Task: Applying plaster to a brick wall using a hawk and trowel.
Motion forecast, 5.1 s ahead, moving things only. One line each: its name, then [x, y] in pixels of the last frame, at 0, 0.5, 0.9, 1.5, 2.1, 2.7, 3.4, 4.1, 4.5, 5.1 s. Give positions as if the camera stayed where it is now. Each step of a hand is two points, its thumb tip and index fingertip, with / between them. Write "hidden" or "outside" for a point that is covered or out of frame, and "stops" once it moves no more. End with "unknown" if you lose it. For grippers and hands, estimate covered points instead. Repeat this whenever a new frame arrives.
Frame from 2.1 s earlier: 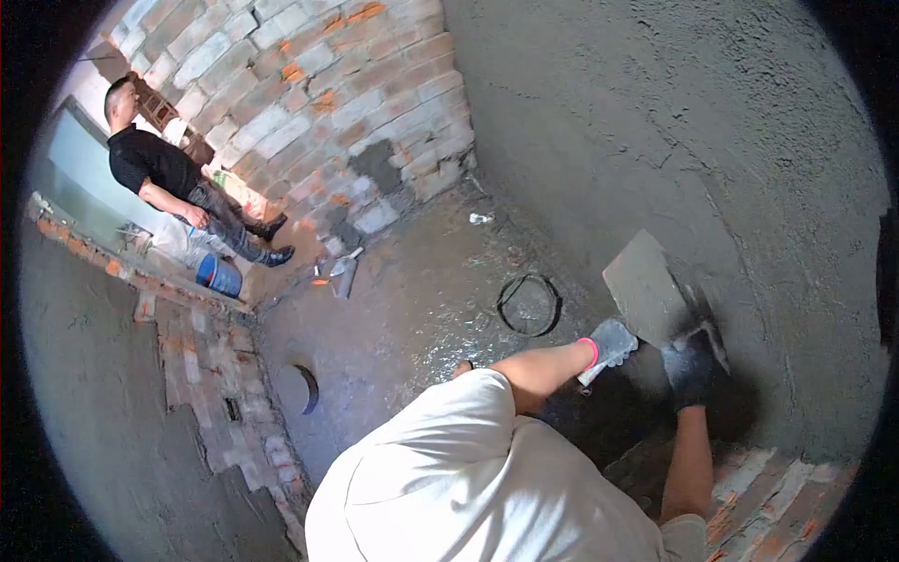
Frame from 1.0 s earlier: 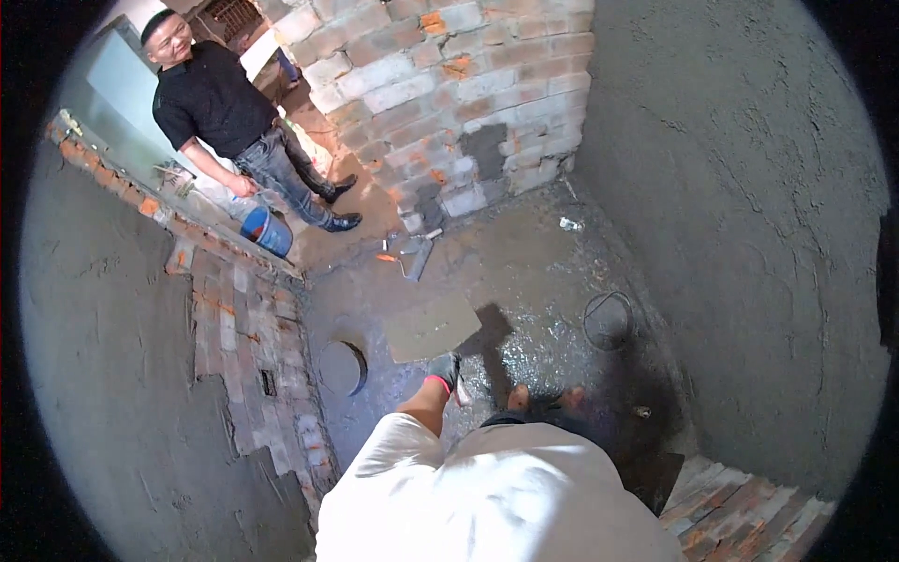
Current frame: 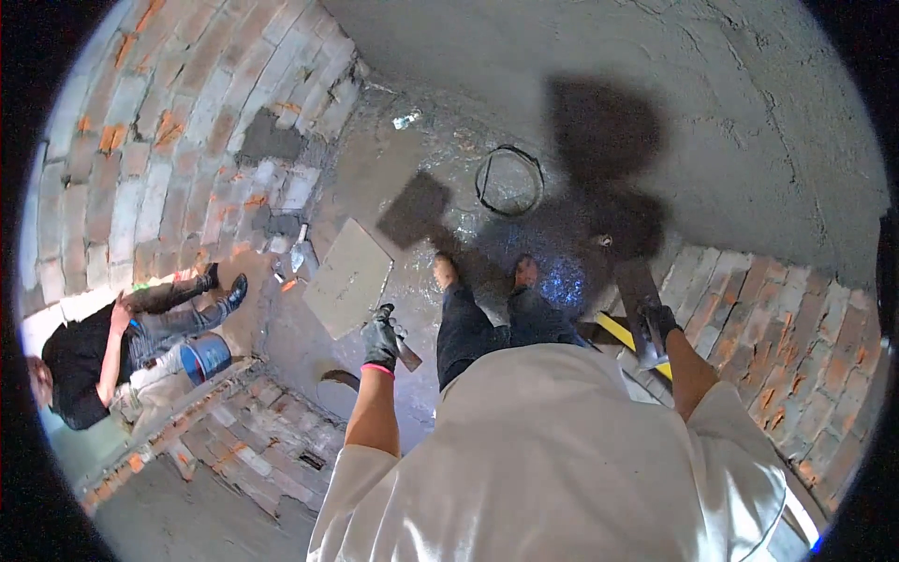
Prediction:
square plastering hawk with handle: [347, 278] [406, 226] [442, 244] [442, 233] [432, 228] [425, 220] [434, 223] [427, 227] [424, 229] [427, 220]
long steel plastering trowel: [639, 309] [636, 295] [552, 244] [532, 250] [499, 222] [520, 206] [531, 236] [550, 175] [563, 164] [573, 240]
left hand: [386, 309]/[392, 307] [420, 259]/[424, 258] [471, 268]/[474, 263] [472, 240]/[474, 237] [457, 235]/[462, 233] [446, 228]/[452, 222] [459, 231]/[461, 226] [456, 233]/[459, 229] [446, 234]/[451, 229] [448, 231]/[454, 225]
right hand: [644, 307]/[644, 316] [637, 313]/[640, 312] [555, 252]/[560, 244] [533, 262]/[542, 254] [502, 234]/[503, 221] [528, 209]/[524, 214] [532, 249]/[537, 253] [558, 183]/[551, 174] [567, 178]/[570, 172] [578, 248]/[579, 250]

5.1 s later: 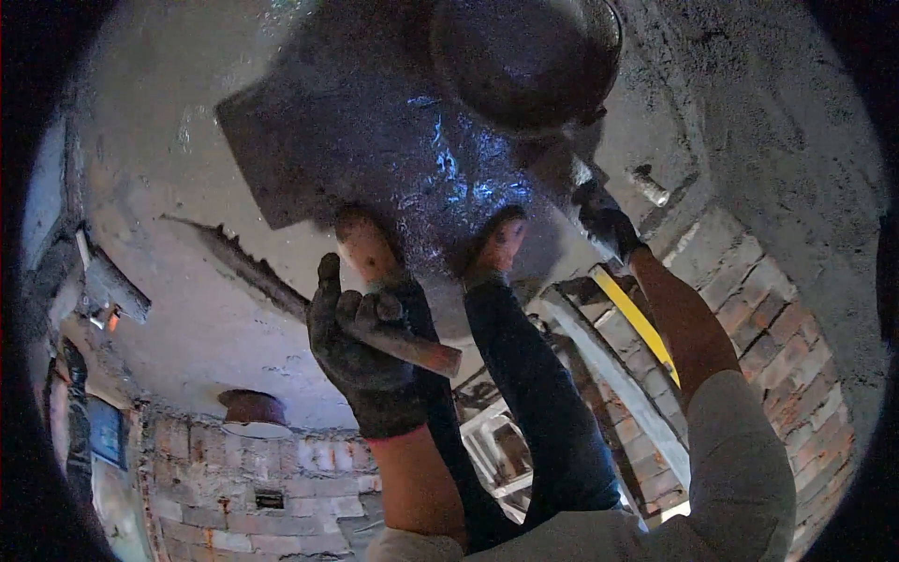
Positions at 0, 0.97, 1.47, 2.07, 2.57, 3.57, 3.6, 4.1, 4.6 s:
square plastering hawk with handle: [246, 267] [394, 151] [383, 196] [476, 78] [436, 172] [427, 150] [429, 153] [433, 153] [518, 199]
long steel plastering trowel: [573, 190] [499, 186] [480, 211] [620, 125] [653, 99] [641, 44] [627, 46] [561, 116] [761, 344]
left hand: [327, 293]/[334, 250] [350, 195]/[347, 192] [336, 252]/[328, 250] [423, 171]/[418, 160] [414, 266]/[409, 254] [390, 212]/[380, 209] [392, 211]/[382, 208] [384, 216]/[373, 202] [452, 283]/[442, 267]
right hand: [586, 211]/[582, 210] [477, 190]/[483, 192] [461, 239]/[465, 234] [539, 165]/[555, 129] [597, 118]/[602, 99] [613, 98]/[611, 86] [602, 83]/[601, 72] [558, 183]/[562, 171] [697, 441]/[710, 412]

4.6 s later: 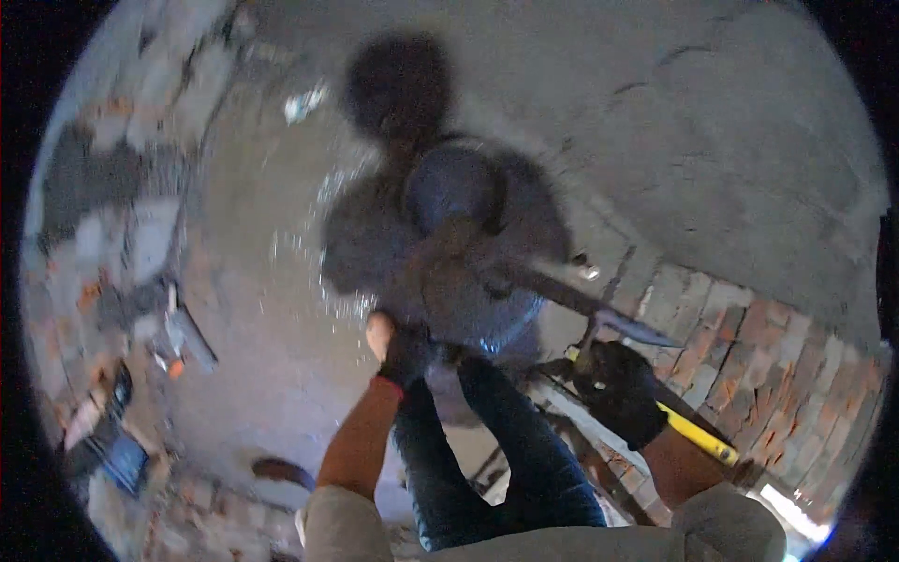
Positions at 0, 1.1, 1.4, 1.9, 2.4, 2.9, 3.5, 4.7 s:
square plastering hawk with handle: [461, 288] hidden [855, 180] [796, 121] [789, 158] [790, 180] [829, 133] hidden
long steel plastering trowel: [583, 303] [830, 337] [844, 250] hidden [840, 240] hidden [856, 263] hidden
left hand: [428, 338]/[424, 333] [845, 339]/[839, 349] [821, 285]/[815, 296] [765, 214]/[768, 228] [762, 227]/[760, 243] [760, 257]/[757, 265] [802, 222]/[800, 225] [807, 120]/[808, 143]
right hand: [567, 377]/[573, 359] [822, 352]/[834, 329] [849, 251]/[841, 227] [858, 199]/[856, 180] [847, 246]/[843, 234] [872, 251]/[869, 239] [843, 294]/[844, 282] unknown

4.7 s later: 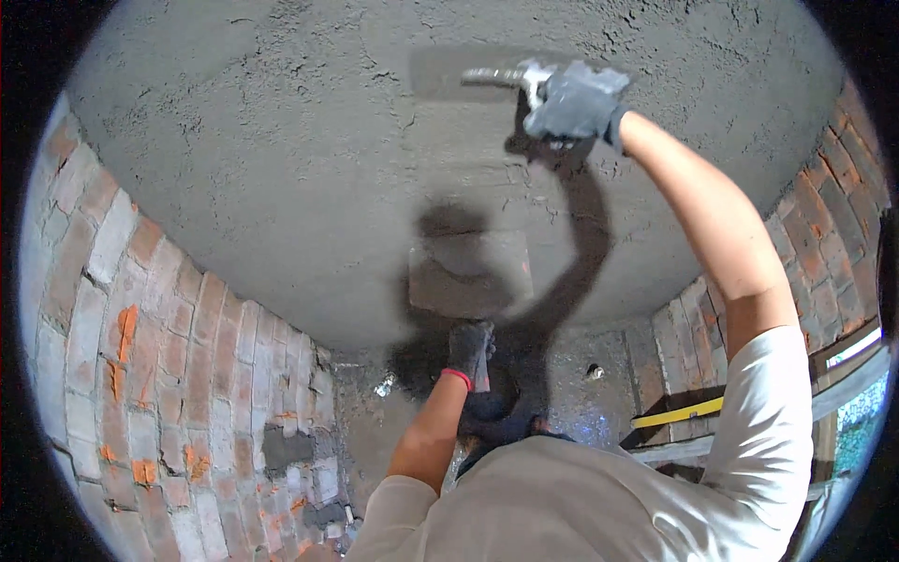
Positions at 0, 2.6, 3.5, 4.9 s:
square plastering hawk with handle: [469, 275] [421, 541] [418, 449] [423, 278]
long steel plastering trowel: [513, 76] [434, 525] [490, 416] [419, 172]
left hand: [491, 321]/[490, 334] [462, 551]/[462, 549] [457, 482]/[447, 470] [450, 325]/[446, 333]
right hand: [534, 122]/[552, 116] [455, 529]/[460, 531] [507, 457]/[510, 450] [432, 214]/[445, 204]

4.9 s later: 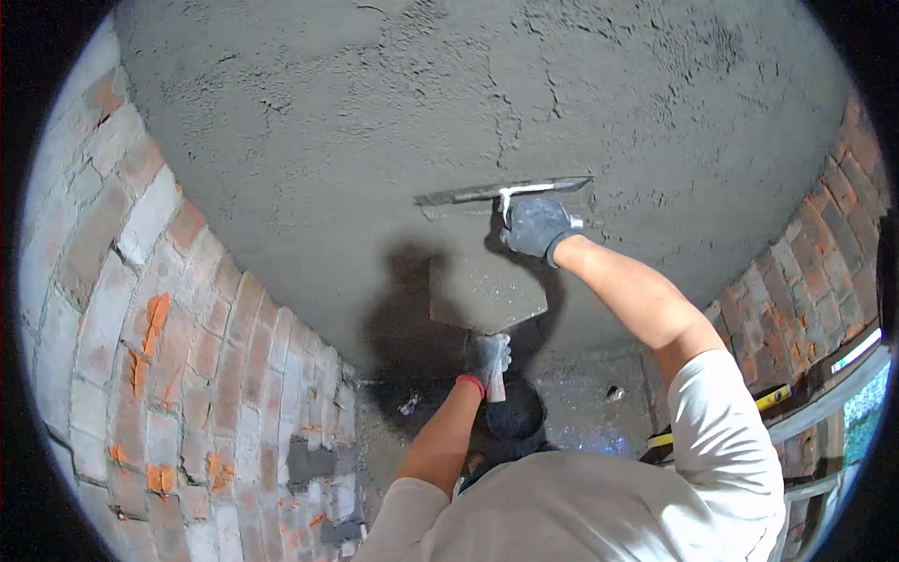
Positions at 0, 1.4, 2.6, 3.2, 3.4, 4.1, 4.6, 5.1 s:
square plastering hawk with handle: [485, 292] [544, 294] [552, 296] [498, 288] [531, 311] [487, 322] [457, 322] [493, 303]
long steel plastering trowel: [503, 190] [599, 167] [651, 175] [575, 285] [548, 258] [516, 200] [478, 210] [501, 95]
left hand: [508, 338]/[504, 345] [562, 338]/[557, 347] [573, 337]/[573, 346] [529, 351]/[523, 349] [525, 365]/[517, 358] [482, 368]/[484, 377] [469, 372]/[464, 380] [508, 355]/[505, 363]
right hand: [514, 230]/[523, 222] [602, 211]/[615, 209] [665, 205]/[674, 207] [584, 316]/[586, 300] [546, 301]/[556, 289] [525, 233]/[536, 219] [477, 246]/[485, 229] [500, 139]/[515, 117]

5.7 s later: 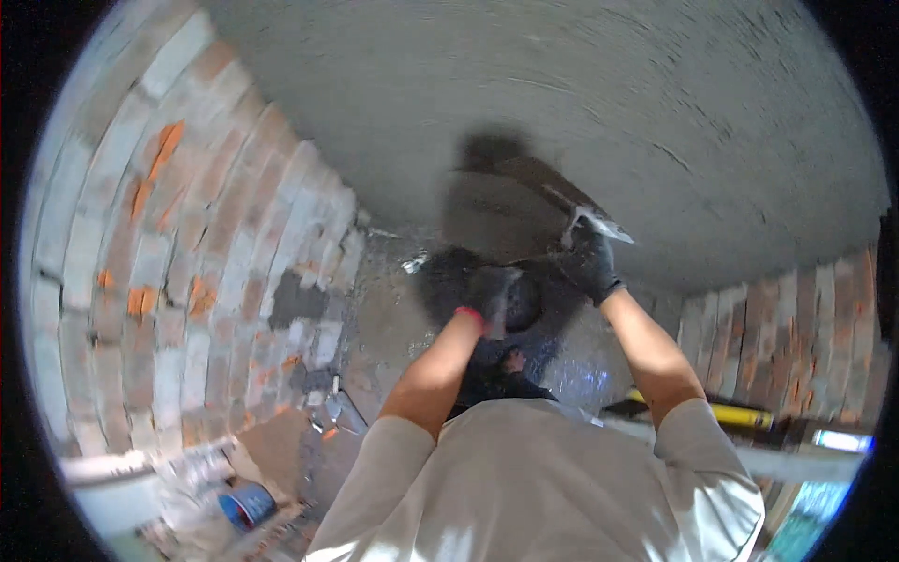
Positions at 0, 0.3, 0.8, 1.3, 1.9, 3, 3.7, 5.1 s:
square plastering hawk with handle: [503, 218] [434, 246] [408, 332] [450, 345] [470, 340] [465, 328] [444, 226] [431, 210]
long steel plastering trowel: [565, 198] [594, 308] [565, 441] [536, 312] [505, 299] [490, 301] [490, 262] [432, 137]
left hand: [505, 280]/[503, 274] [447, 318]/[452, 305] [397, 368]/[396, 369] [426, 368]/[424, 366] [440, 355]/[443, 351] [425, 355]/[427, 359] [437, 260]/[439, 266] [442, 238]/[445, 239]
right hand: [536, 248]/[552, 222] [581, 346]/[590, 344] [548, 452]/[558, 439] [536, 321]/[534, 313] [498, 312]/[503, 310] [478, 320]/[477, 313] [491, 284]/[497, 279] [439, 156]/[445, 144]

